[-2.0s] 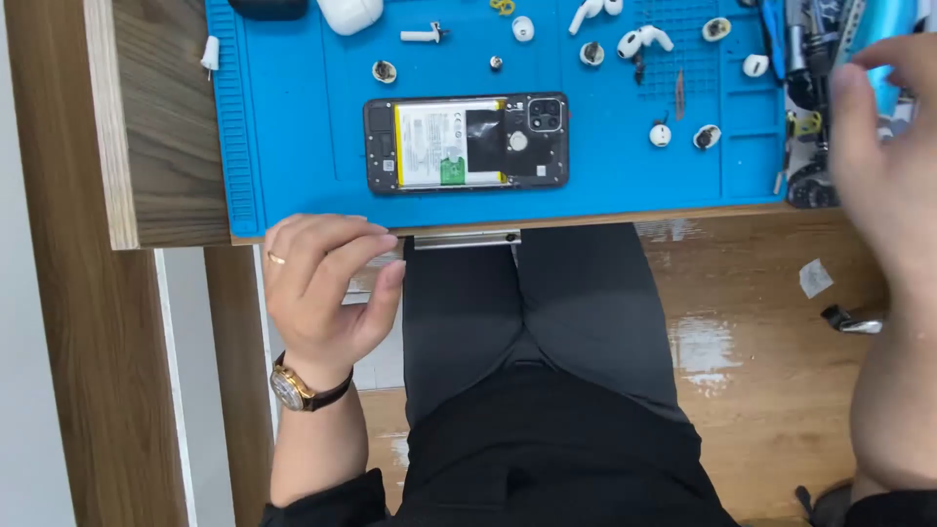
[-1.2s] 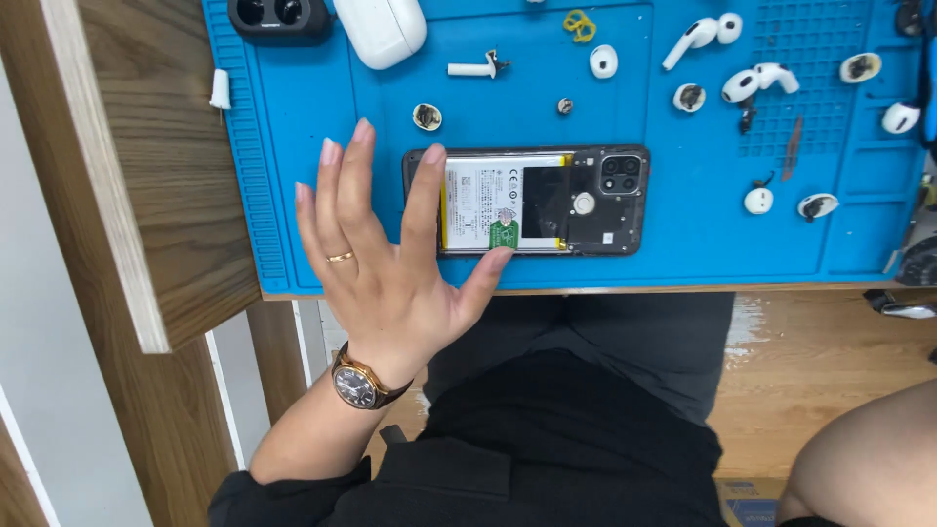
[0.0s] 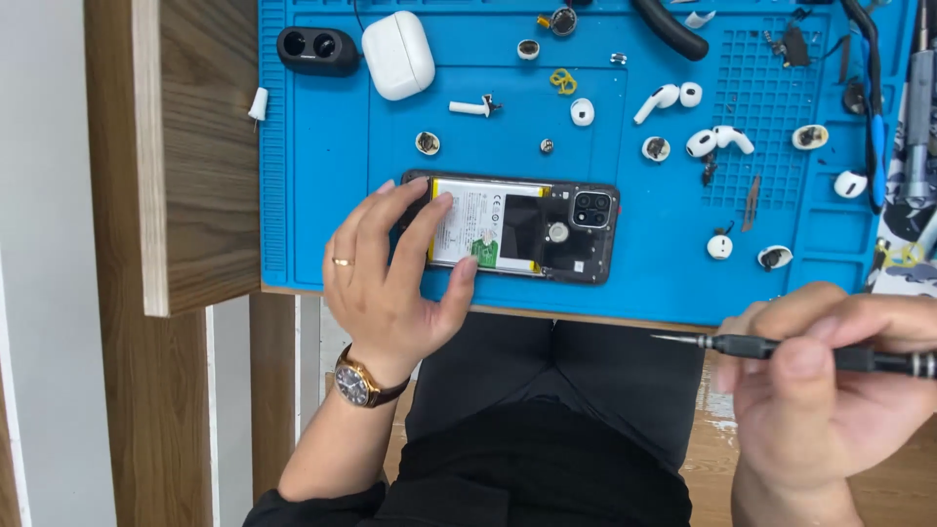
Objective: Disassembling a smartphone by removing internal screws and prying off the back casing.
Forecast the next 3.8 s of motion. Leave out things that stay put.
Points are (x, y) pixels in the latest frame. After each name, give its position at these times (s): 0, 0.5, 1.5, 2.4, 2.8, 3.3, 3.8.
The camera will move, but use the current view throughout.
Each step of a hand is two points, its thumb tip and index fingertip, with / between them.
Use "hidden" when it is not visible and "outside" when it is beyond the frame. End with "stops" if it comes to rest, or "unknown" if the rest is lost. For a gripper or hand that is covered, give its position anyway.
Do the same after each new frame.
black precision screwdriver: (813, 353) (672, 281) (600, 219) (658, 273) (688, 291) (673, 265) (625, 252)
left hand: (473, 253)/(445, 202) (537, 277)/(527, 204) (536, 255)/(508, 203) (522, 252)/(504, 216) (504, 229)/(503, 239) (484, 238)/(480, 254) (483, 223)/(500, 236)
right hand: (806, 336)/(824, 334) (617, 261)/(638, 259) (617, 291)/(608, 257) (654, 318)/(654, 287) (686, 338)/(687, 290) (670, 315)/(676, 273) (671, 320)/(672, 270)

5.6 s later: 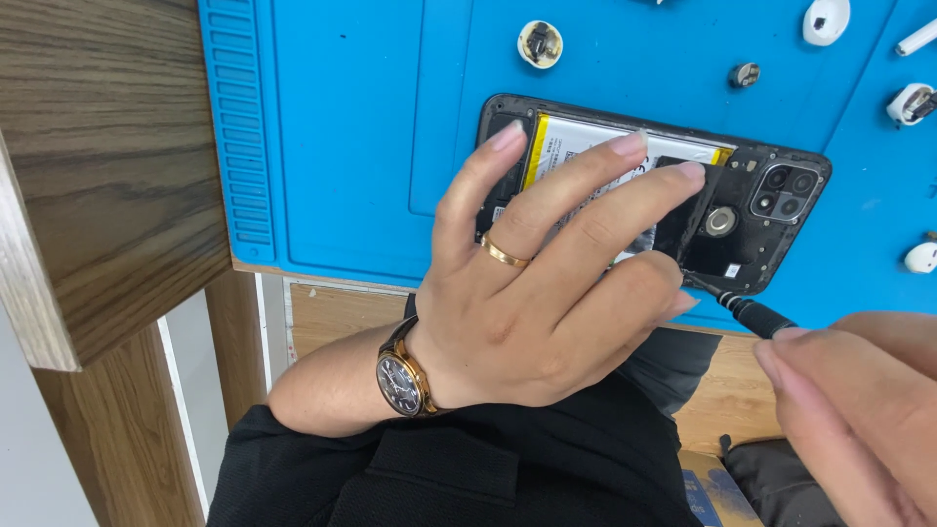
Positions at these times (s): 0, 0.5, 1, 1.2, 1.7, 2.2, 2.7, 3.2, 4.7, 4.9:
black precision screwdriver: (779, 329) (784, 340) (789, 351) (775, 360) (854, 290) (897, 305) (824, 278) (827, 308) (822, 301) (827, 300)
opened black smartphone: (647, 195) (647, 194) (651, 197) (650, 198) (635, 208) (644, 222) (644, 222) (628, 216) (634, 222) (627, 214)
left hand: (692, 289)/(641, 289) (674, 244)/(683, 251) (688, 266)/(680, 275) (691, 270)/(677, 283) (687, 276)/(666, 295) (685, 202)/(665, 245) (639, 92)/(716, 51) (782, 283)/(747, 271) (731, 304)/(748, 261) (751, 333)/(753, 283)

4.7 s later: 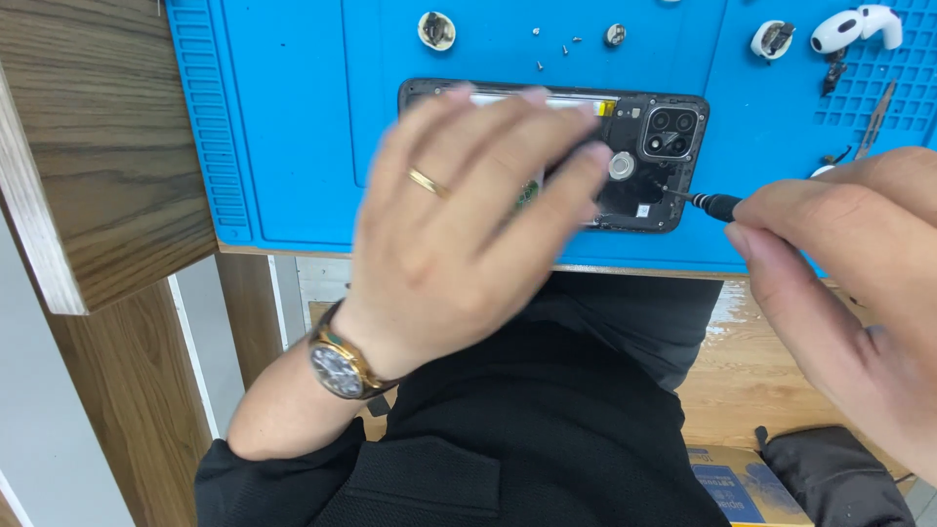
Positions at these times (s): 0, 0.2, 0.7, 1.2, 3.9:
black precision screwdriver: (728, 209) (737, 211) (750, 206) hidden (697, 285)
opened black smartphone: (548, 155) (552, 156) (549, 152) (552, 151) (491, 189)
left hand: (587, 184)/(598, 148) (636, 225)/(631, 181) (611, 208)/(625, 188) (616, 216)/(622, 192) (537, 248)/(561, 238)
right hand: (746, 256)/(741, 204) (746, 265)/(747, 201) (708, 261)/(794, 227) unknown

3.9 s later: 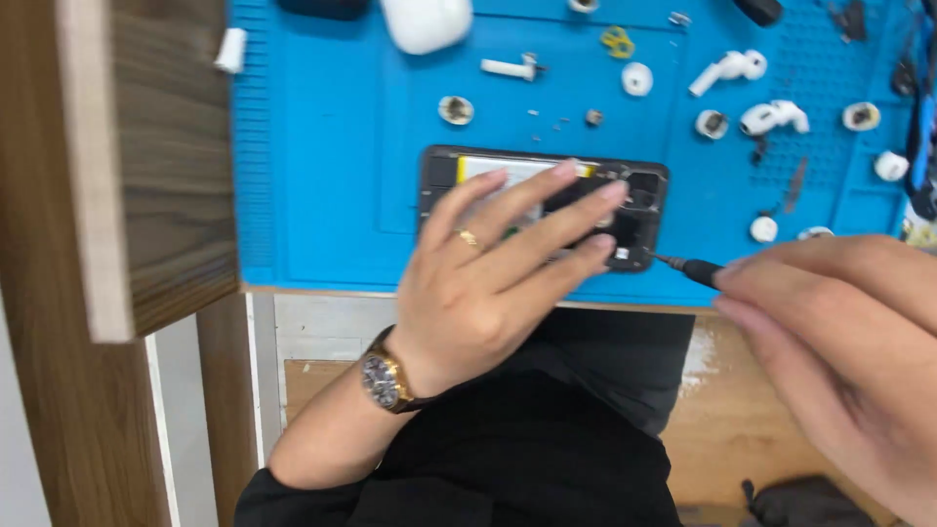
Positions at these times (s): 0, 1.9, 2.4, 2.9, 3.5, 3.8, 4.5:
black precision screwdriver: (706, 274) (689, 274) (713, 270) (726, 250) (739, 228) (720, 224) (728, 231)
opened black smartphone: (540, 209) (577, 189) (576, 191) (573, 194) stops
left hand: (595, 250)/(612, 242) (647, 232)/(642, 225) (637, 232)/(632, 225) (635, 263)/(598, 263) (610, 223)/(597, 221) (557, 90)/(549, 111) (642, 224)/(632, 206)

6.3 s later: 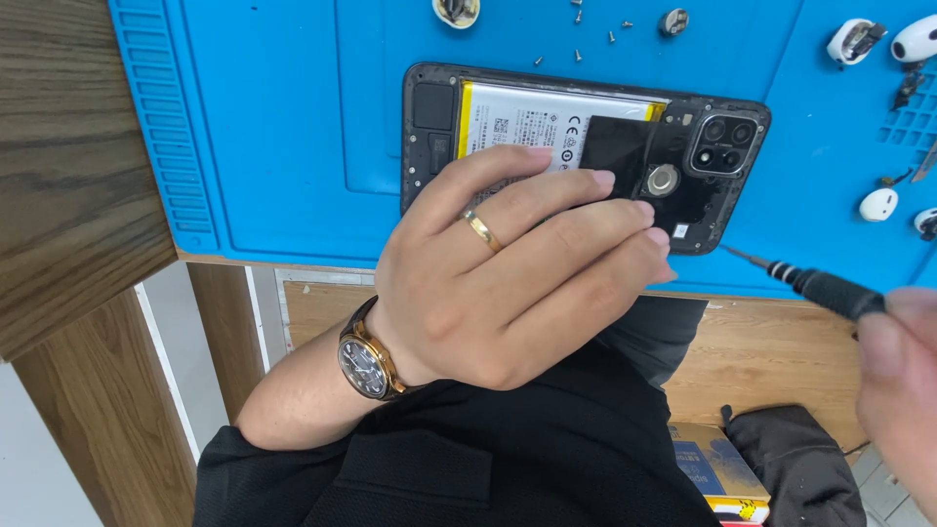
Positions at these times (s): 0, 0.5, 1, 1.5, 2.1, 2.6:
black precision screwdriver: (846, 297) (788, 287) (770, 293) (770, 294) (828, 328) (793, 296)
left hand: (661, 251)/(654, 245) (674, 320)/(605, 280) (676, 270)/(623, 252) (666, 244)/(624, 238) (672, 257)/(627, 242) (633, 270)/(626, 290)
right hand: (857, 305)/(862, 326) (808, 341)/(816, 283) (784, 375)/(788, 289) (789, 382)/(784, 292) (801, 383)/(795, 281) (811, 361)/(788, 267)

